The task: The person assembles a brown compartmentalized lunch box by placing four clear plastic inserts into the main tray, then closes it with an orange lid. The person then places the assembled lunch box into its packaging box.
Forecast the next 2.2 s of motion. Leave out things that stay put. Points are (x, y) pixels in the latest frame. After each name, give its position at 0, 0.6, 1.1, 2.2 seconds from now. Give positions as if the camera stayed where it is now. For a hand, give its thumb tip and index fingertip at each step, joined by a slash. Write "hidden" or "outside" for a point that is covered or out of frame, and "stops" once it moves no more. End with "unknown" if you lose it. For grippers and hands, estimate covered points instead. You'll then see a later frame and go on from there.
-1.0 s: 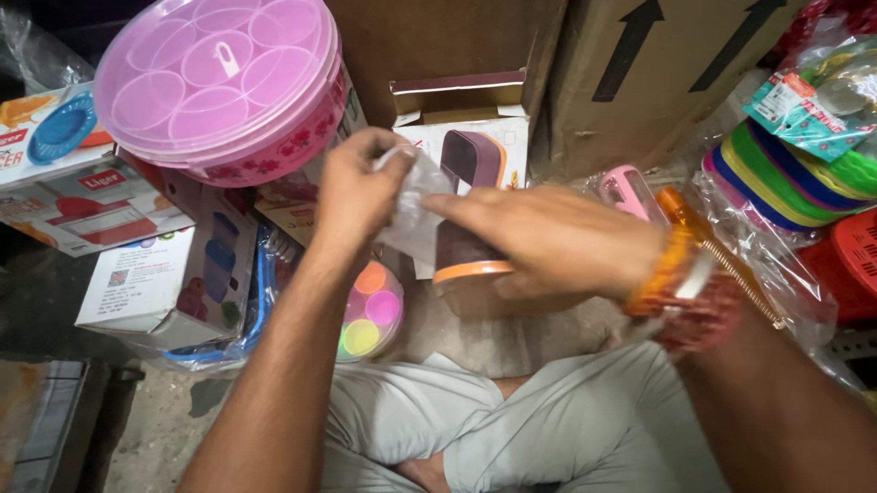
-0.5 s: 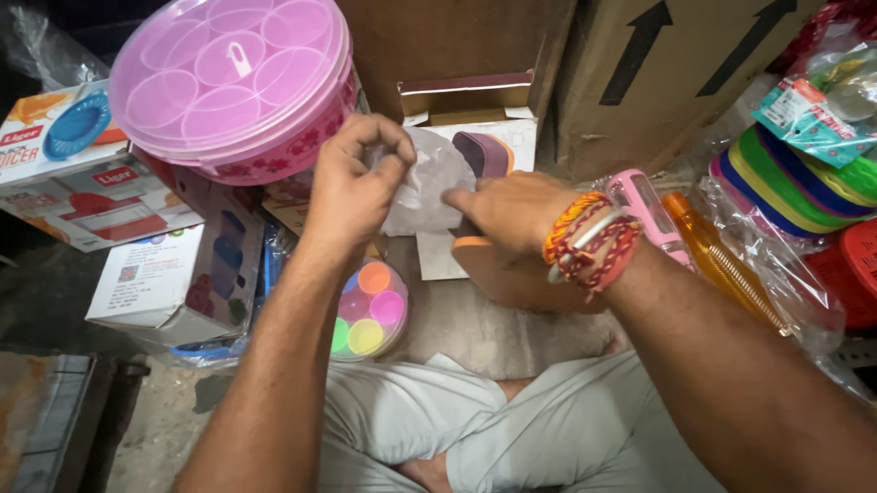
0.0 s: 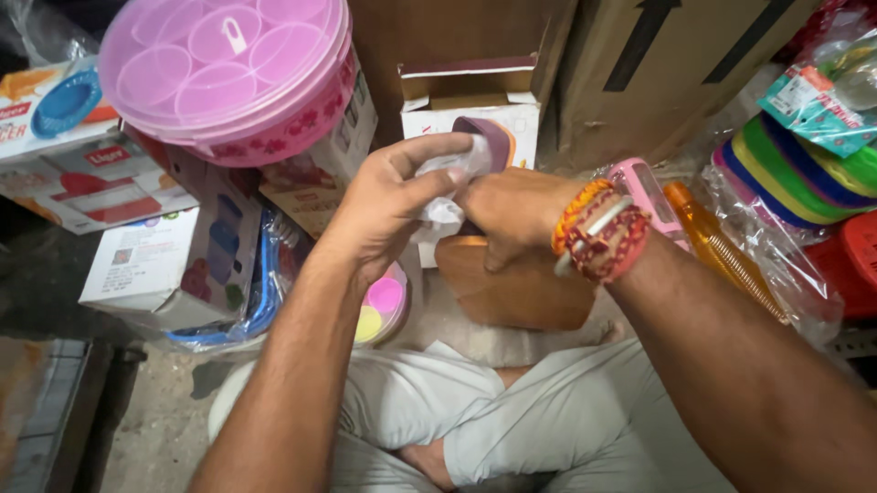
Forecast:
brown lunch box with orange lid: (518, 274) (561, 254) (612, 210) (522, 200)
translucent plastic bag: (449, 189) (415, 218) (419, 197) (395, 181)
left hand: (453, 184)/(467, 150) (335, 203)/(353, 180) (374, 211)/(378, 171) (435, 282)/(442, 195)
right hand: (498, 263)/(472, 217) (546, 253)/(482, 198) (659, 132)/(638, 65) (632, 169)/(610, 164)

